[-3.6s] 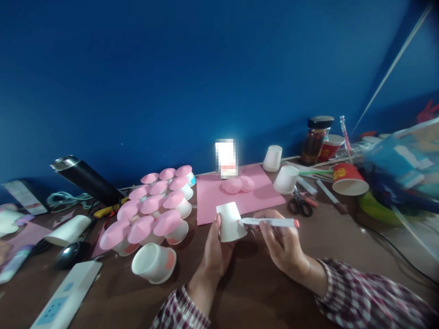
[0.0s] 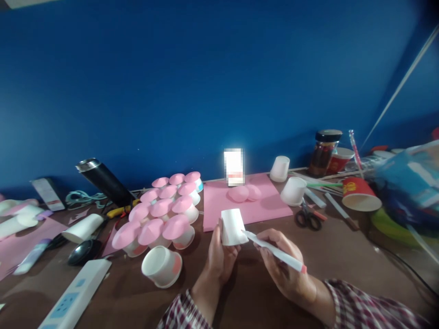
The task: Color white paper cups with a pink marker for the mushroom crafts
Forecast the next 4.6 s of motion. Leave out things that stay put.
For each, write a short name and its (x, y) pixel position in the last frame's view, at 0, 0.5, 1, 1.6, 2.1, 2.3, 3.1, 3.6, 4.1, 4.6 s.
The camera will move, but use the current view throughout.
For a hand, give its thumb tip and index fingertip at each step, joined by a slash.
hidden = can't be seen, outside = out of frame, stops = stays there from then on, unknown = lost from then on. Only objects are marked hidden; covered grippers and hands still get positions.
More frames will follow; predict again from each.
pink marker with white barrel: (275, 251) (273, 254) (271, 246) (274, 251) (274, 251) (273, 251) (273, 249) (275, 244) (277, 241) (277, 240)
right hand: (263, 244)/(259, 244) (259, 249)/(252, 244) (261, 242)/(254, 241) (260, 244)/(254, 244) (261, 246)/(256, 249) (261, 247)/(255, 249) (261, 243)/(257, 249) (263, 239)/(259, 245) (266, 235)/(262, 243) (266, 234)/(262, 242)

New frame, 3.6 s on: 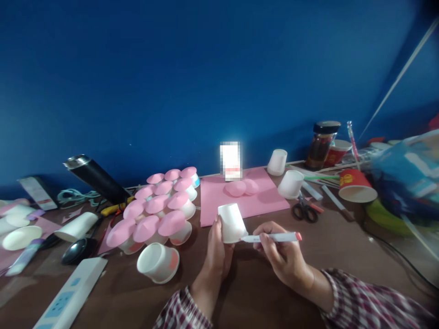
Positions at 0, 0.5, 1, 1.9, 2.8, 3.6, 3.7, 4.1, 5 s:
right hand: (260, 233)/(255, 239) (262, 229)/(259, 237) (263, 228)/(259, 236) (256, 240)/(249, 238) (256, 237)/(250, 237) (257, 233)/(253, 235) (259, 231)/(254, 232) stops

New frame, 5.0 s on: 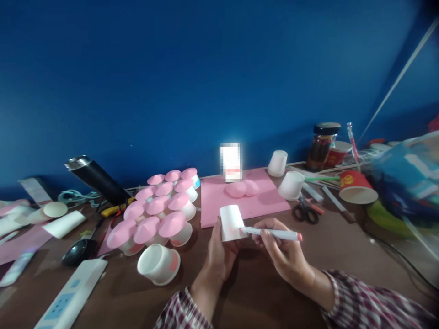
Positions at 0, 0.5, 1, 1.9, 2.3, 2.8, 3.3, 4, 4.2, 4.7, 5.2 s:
right hand: (262, 230)/(256, 231) (263, 229)/(256, 230) (260, 232)/(255, 231) (260, 234)/(254, 232) (258, 236)/(253, 236) (259, 235)/(253, 235) (258, 236)/(253, 239) stops

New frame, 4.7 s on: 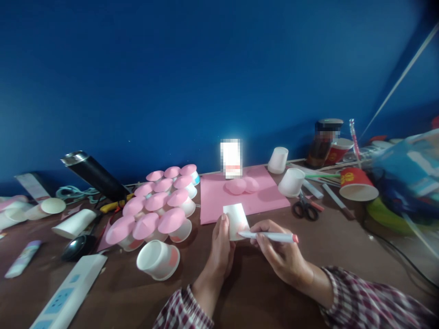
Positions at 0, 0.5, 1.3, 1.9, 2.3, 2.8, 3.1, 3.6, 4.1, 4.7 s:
pink marker with white barrel: (269, 237) (269, 237) (270, 234) (269, 232) (269, 232) (268, 232) (269, 231) (269, 229) (268, 222) (266, 224)
right hand: (257, 234)/(251, 235) (257, 233)/(252, 237) (259, 229)/(254, 237) (258, 228)/(253, 232) (258, 227)/(253, 231) (258, 227)/(252, 232) (258, 227)/(253, 233) (259, 225)/(255, 231) (258, 221)/(256, 221) (255, 222)/(254, 224)

